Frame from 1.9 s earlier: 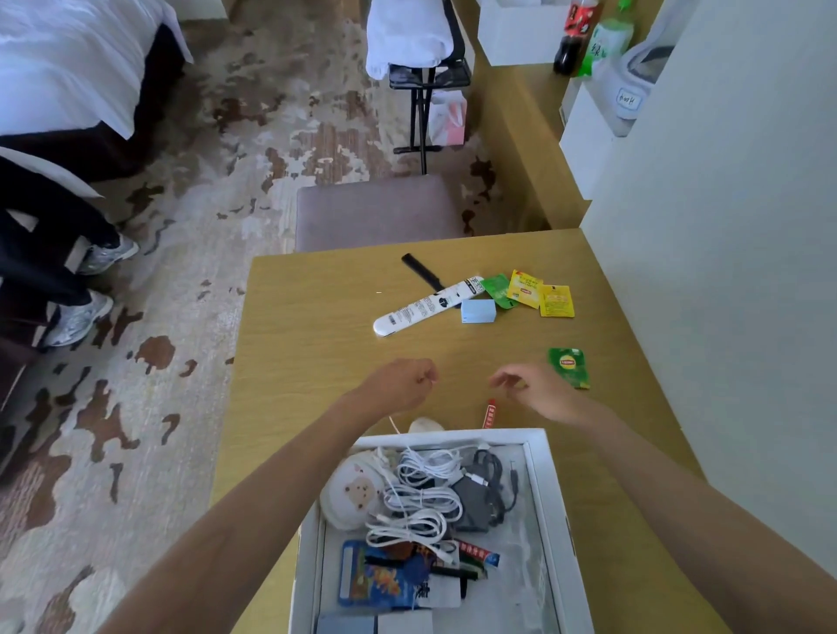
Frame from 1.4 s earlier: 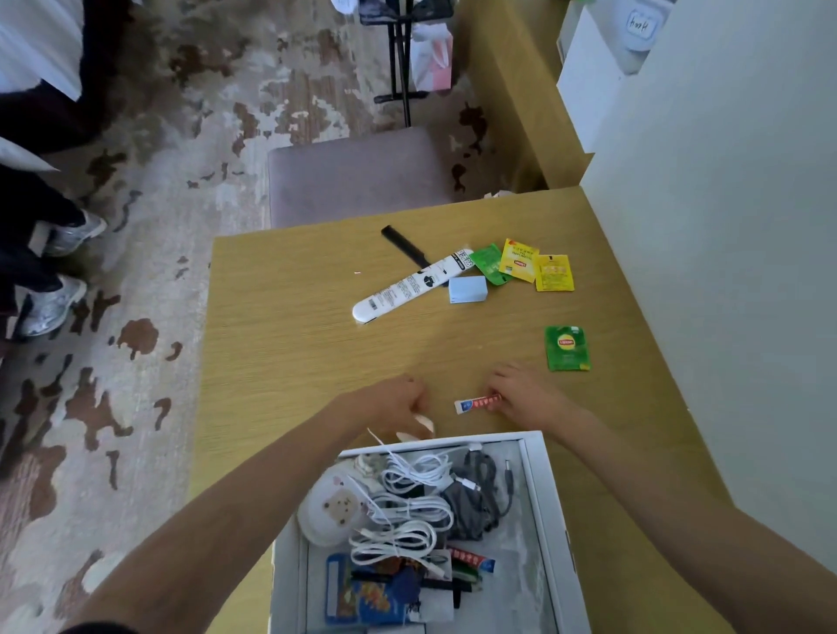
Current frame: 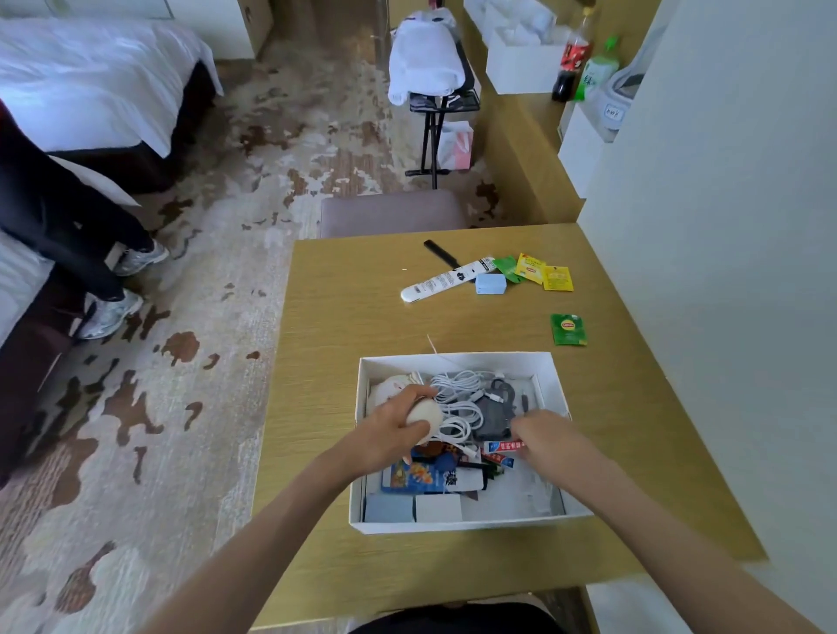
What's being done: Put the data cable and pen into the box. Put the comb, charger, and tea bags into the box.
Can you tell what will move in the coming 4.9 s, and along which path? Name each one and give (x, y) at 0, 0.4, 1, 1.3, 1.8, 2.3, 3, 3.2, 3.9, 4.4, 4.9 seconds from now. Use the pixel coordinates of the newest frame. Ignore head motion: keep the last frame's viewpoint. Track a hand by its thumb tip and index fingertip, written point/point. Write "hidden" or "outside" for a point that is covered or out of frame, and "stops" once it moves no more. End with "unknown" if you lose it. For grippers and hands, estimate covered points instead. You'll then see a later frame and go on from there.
small red toothpaste tube: (505, 446) (497, 456) (505, 463) stops
small round cream case: (424, 418) (423, 447) (385, 469) stops
long white printed package: (447, 280) (447, 280) (447, 280) (447, 280) (452, 276) (447, 288) (423, 295) (442, 329) (470, 427) (451, 439) (451, 439)
green tea bag: (568, 329) (568, 329) (568, 329) (568, 329) (565, 330) (551, 335) (501, 356) (501, 417) (532, 497) stops
left hand: (425, 422)/(440, 392) (426, 451)/(428, 426) (406, 355)/(410, 338) (437, 312)/(442, 310) (449, 293)/(448, 284) (449, 298)/(437, 280) (412, 316)/(405, 295) (428, 353)/(420, 324) (443, 441)/(454, 399) (445, 394)/(450, 375) (439, 285)/(446, 280)
right hand: (517, 444)/(516, 442) (496, 435)/(496, 428) (496, 373)/(490, 358) (516, 324)/(514, 316) (564, 335)/(571, 318) (546, 331)/(560, 312) (502, 344)/(495, 337) (500, 405)/(493, 403) (520, 453)/(524, 433) (512, 402)/(505, 393) (506, 287)/(507, 293)

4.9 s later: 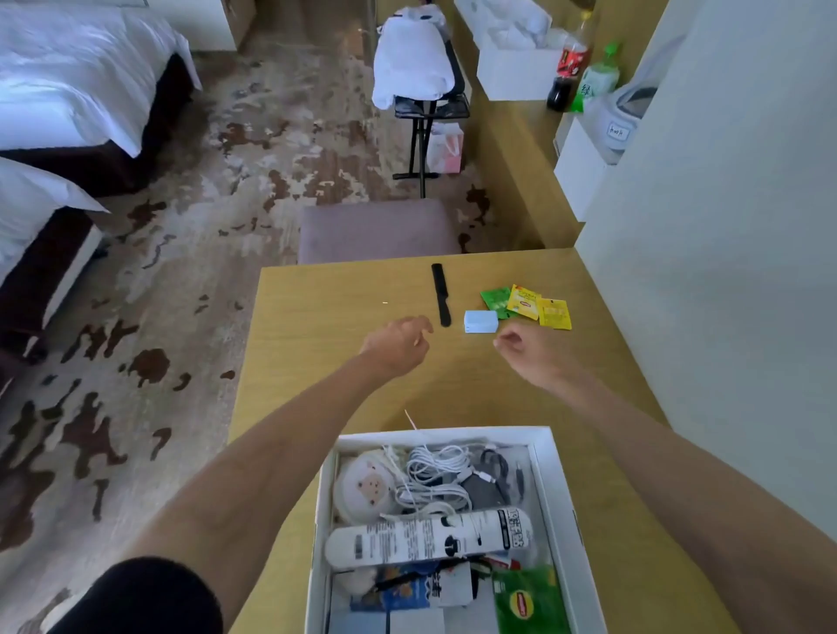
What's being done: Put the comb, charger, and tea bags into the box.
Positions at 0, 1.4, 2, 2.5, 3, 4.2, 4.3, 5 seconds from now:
black comb: (441, 294) (427, 350) (414, 380) (377, 501) (406, 524) (410, 618) stops
light blue charger: (480, 320) (500, 346) (485, 417) (458, 611) (462, 626) (483, 624) stops
left hand: (420, 337)/(429, 328) (423, 355)/(410, 351) (394, 398)/(407, 408) (350, 528)/(363, 546) (377, 547)/(387, 564) (446, 364)/(448, 364) (458, 347)/(462, 348) (507, 301)/(482, 288)
right hand: (497, 341)/(498, 346) (490, 353)/(499, 339) (483, 441)/(482, 407) outside/(462, 606) (498, 621)/(457, 614) (528, 388)/(517, 375) (535, 367)/(525, 356) (544, 331)/(556, 298)

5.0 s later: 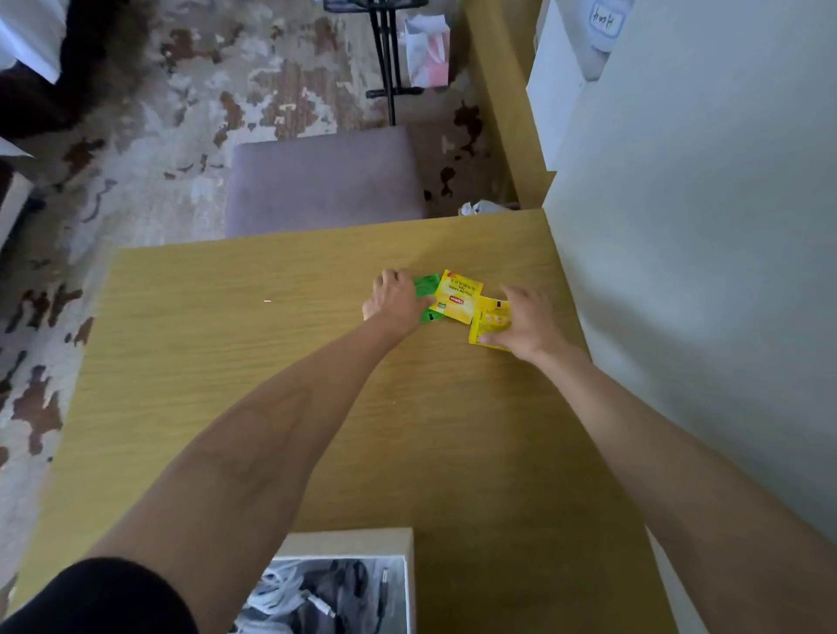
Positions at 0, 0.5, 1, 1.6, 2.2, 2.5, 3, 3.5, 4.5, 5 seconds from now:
green tea bag: (425, 295) (383, 337) (161, 475) outside hidden hidden hidden hidden hidden hidden
yellow tea bag: (492, 323) (473, 367) (297, 437) (284, 534) outside outside outside (428, 583) stops
yellow tea bag: (456, 297) (456, 297) (456, 297) (456, 297) (456, 297) (456, 297) (456, 297) (456, 297) (458, 296) (439, 312)
left hand: (431, 297)/(403, 276) (379, 333)/(375, 332) (143, 506)/(161, 504) outside outside outside outside outside (360, 408)/(384, 397) (368, 403)/(376, 402)
right hand: (479, 339)/(504, 288) (467, 375)/(478, 349) (221, 527)/(260, 471) outside outside outside outside outside (466, 311)/(474, 301) (440, 309)/(442, 301)

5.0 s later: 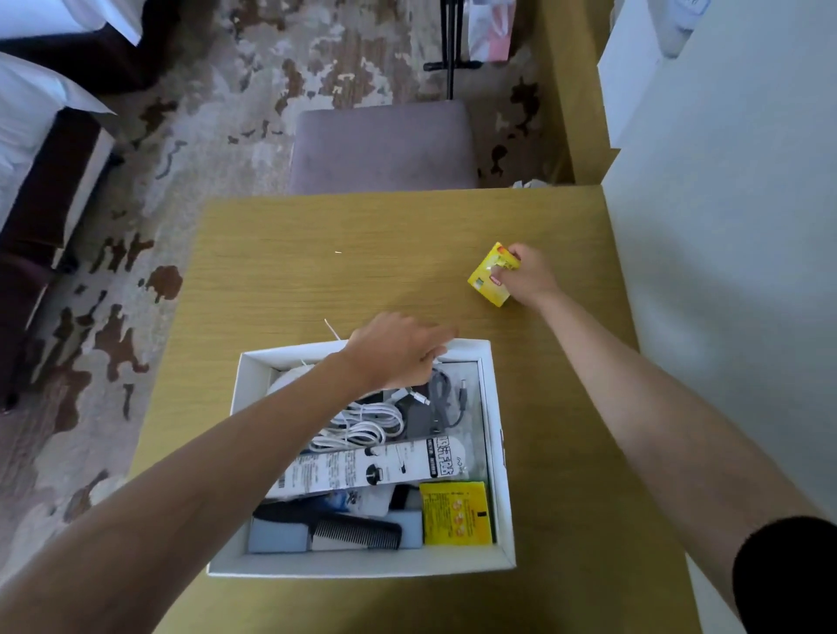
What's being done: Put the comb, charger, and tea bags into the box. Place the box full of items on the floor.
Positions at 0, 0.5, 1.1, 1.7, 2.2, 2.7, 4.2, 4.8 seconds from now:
white cardboard box: (366, 460) (389, 430) (389, 446) (394, 429) (383, 432) (242, 459) outside outside
yellow tea bag: (494, 275) (475, 458) (439, 520) (449, 515) stops
left hand: (431, 341)/(438, 342) (418, 359)/(435, 336) (217, 447)/(237, 419) (231, 474)/(227, 417) (225, 502)/(223, 473) (30, 613)/(23, 574) outside outside
right hand: (496, 271)/(498, 264) (479, 448)/(468, 430) (457, 501)/(440, 489) (471, 496)/(481, 490) (483, 476)/(492, 508) (325, 483)/(320, 515) outside outside

